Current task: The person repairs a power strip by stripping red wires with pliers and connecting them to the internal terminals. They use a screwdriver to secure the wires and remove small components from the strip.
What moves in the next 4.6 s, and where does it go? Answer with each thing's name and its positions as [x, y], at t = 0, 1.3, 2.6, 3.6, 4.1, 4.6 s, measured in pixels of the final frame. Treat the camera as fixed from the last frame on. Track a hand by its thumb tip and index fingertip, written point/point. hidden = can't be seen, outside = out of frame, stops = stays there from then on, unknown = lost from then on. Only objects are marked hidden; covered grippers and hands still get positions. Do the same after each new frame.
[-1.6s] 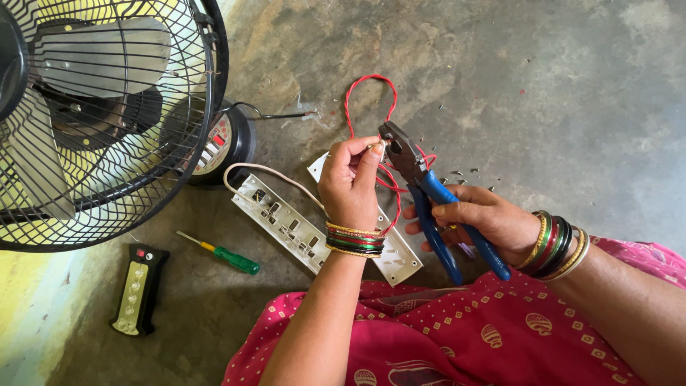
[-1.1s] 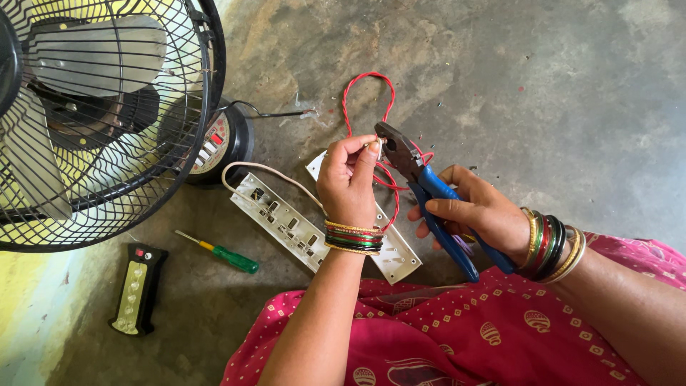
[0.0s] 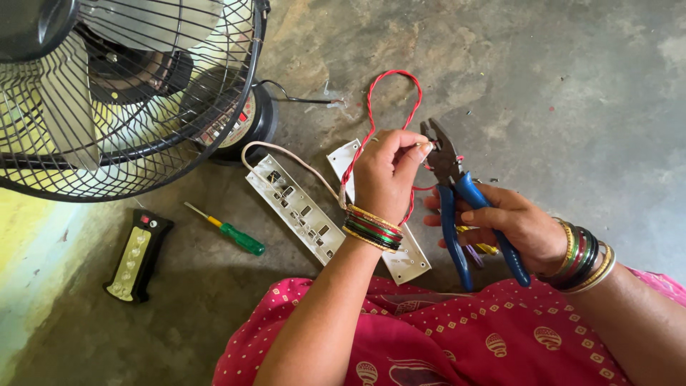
blue-handled pliers: [458, 184] [458, 182] [436, 180] [418, 162] [443, 139] [432, 158]
twisted red wire: [392, 73] [390, 69] [392, 65] [380, 64] stops
small white plug piece with metal pins: [427, 147] [426, 146] [407, 145] [378, 141] [408, 112] [360, 122]
left hand: [426, 146]/[422, 142] [425, 144]/[423, 141] [460, 167]/[444, 164] [455, 170]/[439, 161] [403, 143]/[367, 118] [366, 131]/[365, 127]
right hand: [466, 216]/[435, 194] [462, 224]/[439, 195] [434, 223]/[446, 174] [425, 219]/[440, 172] [446, 214]/[436, 196] [465, 231]/[410, 205]

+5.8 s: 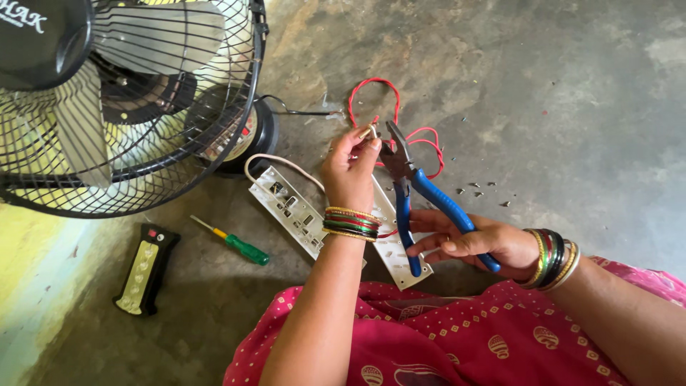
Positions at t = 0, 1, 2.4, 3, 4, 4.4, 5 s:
blue-handled pliers: [409, 180] [410, 174] [425, 151] [417, 159] [453, 133] [455, 145] [499, 163]
small white plug piece with metal pins: [371, 131] [373, 132] [396, 118] [377, 126] [336, 131] [316, 146] [228, 193]
left hand: [378, 142]/[371, 127] [382, 139]/[372, 126] [479, 181]/[417, 141] [451, 173]/[415, 145] [337, 138]/[333, 130] [317, 155]/[313, 146] [327, 176]/[324, 163]
right hand: [450, 248]/[406, 215] [444, 245]/[406, 201] [433, 209]/[429, 186] [419, 222]/[440, 181] [461, 198]/[441, 153] [462, 201]/[444, 166] [493, 216]/[485, 175]

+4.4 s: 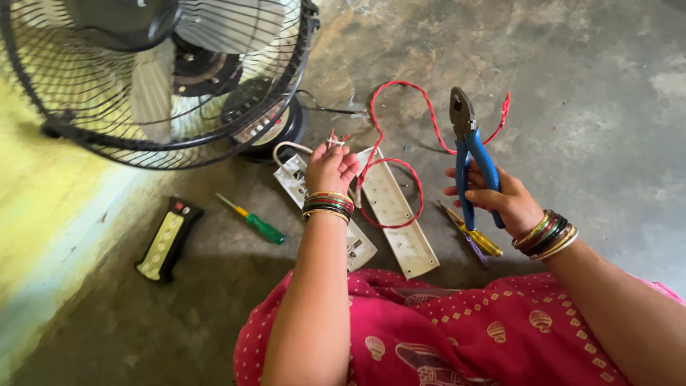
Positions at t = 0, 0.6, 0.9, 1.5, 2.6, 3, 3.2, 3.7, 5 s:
blue-handled pliers: [468, 142] [508, 156] [585, 174] [586, 211] [583, 158] [576, 156] stops
twisted red wire: [392, 83] [392, 83] [392, 83] [392, 83] [389, 95] [384, 114] [390, 124] [378, 85] [416, 149]
small white plug piece with metal pins: [336, 142] [246, 181] [211, 196] stops
left hand: [337, 149]/[333, 141] [345, 167]/[342, 158] [338, 181]/[341, 167] [333, 161]/[337, 154] [348, 159]/[348, 144] [368, 187]/[372, 168] [369, 193]/[372, 175] [354, 153]/[337, 144] [408, 153]/[409, 150]
right hand: [471, 195]/[456, 164] [499, 209]/[493, 174] [559, 209]/[558, 188] [569, 220]/[569, 214] [523, 195]/[536, 161] [421, 179]/[418, 183] [400, 177]/[392, 185] [511, 125]/[513, 117] [483, 173]/[481, 161]

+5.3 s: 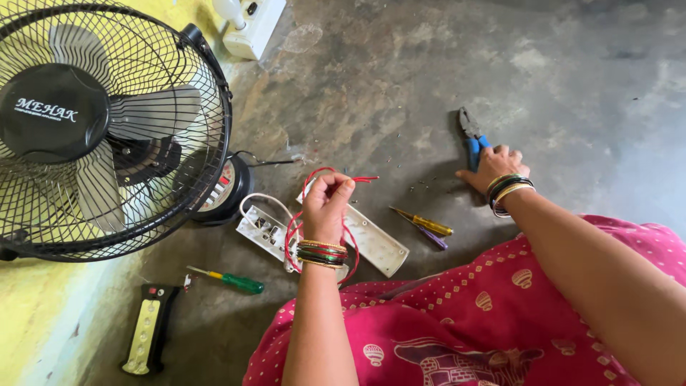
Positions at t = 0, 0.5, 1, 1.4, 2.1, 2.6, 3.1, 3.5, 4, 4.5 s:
blue-handled pliers: [477, 145] [440, 152] [402, 199] [390, 208] [386, 214] [386, 215] [386, 211] [387, 215] [373, 229] [366, 240]
twisted red wire: [316, 175] [333, 216] [339, 209] [337, 205] [328, 172] [329, 172] [328, 172] [326, 174] [304, 177] [293, 180]
left hand: [350, 181]/[347, 181] [331, 182]/[324, 179] [332, 183]/[331, 183] [323, 183]/[320, 184] [335, 187]/[328, 183] [335, 191]/[330, 185] [335, 193]/[330, 189] [335, 194]/[330, 189] [299, 180]/[312, 203] [285, 183]/[303, 208]
right hand: [459, 173]/[486, 152] [447, 168]/[443, 166] [431, 228]/[418, 220] [429, 235]/[401, 228] [418, 235]/[402, 235] [418, 234]/[396, 238] [416, 236]/[401, 235] [410, 240]/[392, 239] [395, 254]/[380, 234] [394, 264]/[375, 239]

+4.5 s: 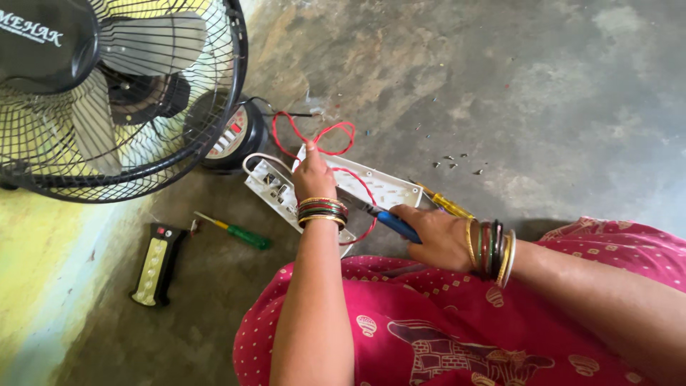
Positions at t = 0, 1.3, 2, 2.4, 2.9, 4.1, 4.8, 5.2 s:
blue-handled pliers: [386, 218] [403, 205] [417, 192] [415, 196] [404, 177] [394, 206] [395, 201] [416, 197]
twisted red wire: [316, 139] [308, 139] [333, 138] [333, 141] [319, 137] [318, 134] [310, 139] [331, 142]
left hand: [308, 141]/[324, 171] [287, 134]/[302, 158] [335, 150]/[342, 148] [354, 150]/[356, 152] [342, 146]/[346, 151] [332, 146]/[335, 150] [304, 140]/[305, 146] [332, 143]/[293, 119]
right hand: [412, 246]/[395, 216] [428, 232]/[415, 194] [441, 218]/[409, 213] [438, 223]/[405, 216] [432, 200]/[418, 161] [408, 238]/[398, 231] [433, 227]/[409, 184] [438, 232]/[424, 187]

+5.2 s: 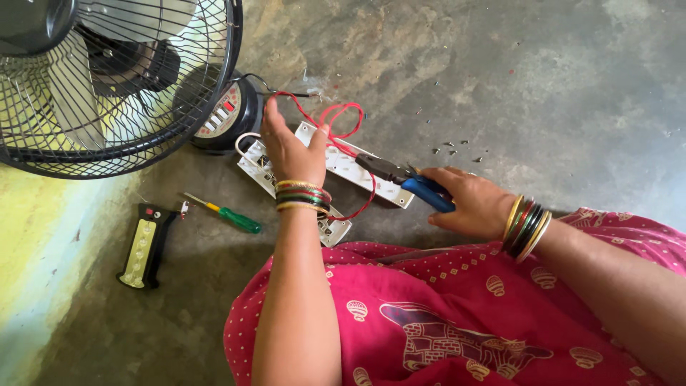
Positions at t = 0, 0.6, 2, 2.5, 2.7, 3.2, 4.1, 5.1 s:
blue-handled pliers: [413, 182] [414, 167] [426, 169] [515, 117] [516, 116] [507, 106] stops
twisted red wire: [325, 123] [298, 142] [285, 132] [293, 155] [298, 156] [299, 153] [332, 139] [339, 145]
white power strip back cover: [355, 165] [355, 165] [355, 165] [355, 165] [355, 165] [355, 165] [355, 165] [505, 102]
yellow screwdriver: [449, 190] [449, 190] [449, 190] [449, 190] [449, 190] [449, 190] [439, 146] [477, 161]
purple screwdriver: hidden hidden hidden [451, 209] [451, 209] [451, 209] [438, 151] [475, 175]
left hand: [326, 125]/[285, 98] [370, 134]/[360, 141] [331, 123]/[329, 122] [366, 135]/[363, 133] [380, 138]/[377, 136] [387, 137]/[383, 135] [298, 113]/[298, 112] [315, 118]/[319, 118]
right hand: [433, 219]/[421, 173] [424, 197]/[410, 184] [442, 196]/[422, 185] [526, 132]/[521, 125] [512, 122]/[521, 105] [424, 166]/[427, 172] [443, 178]/[446, 157] [543, 106]/[549, 97]

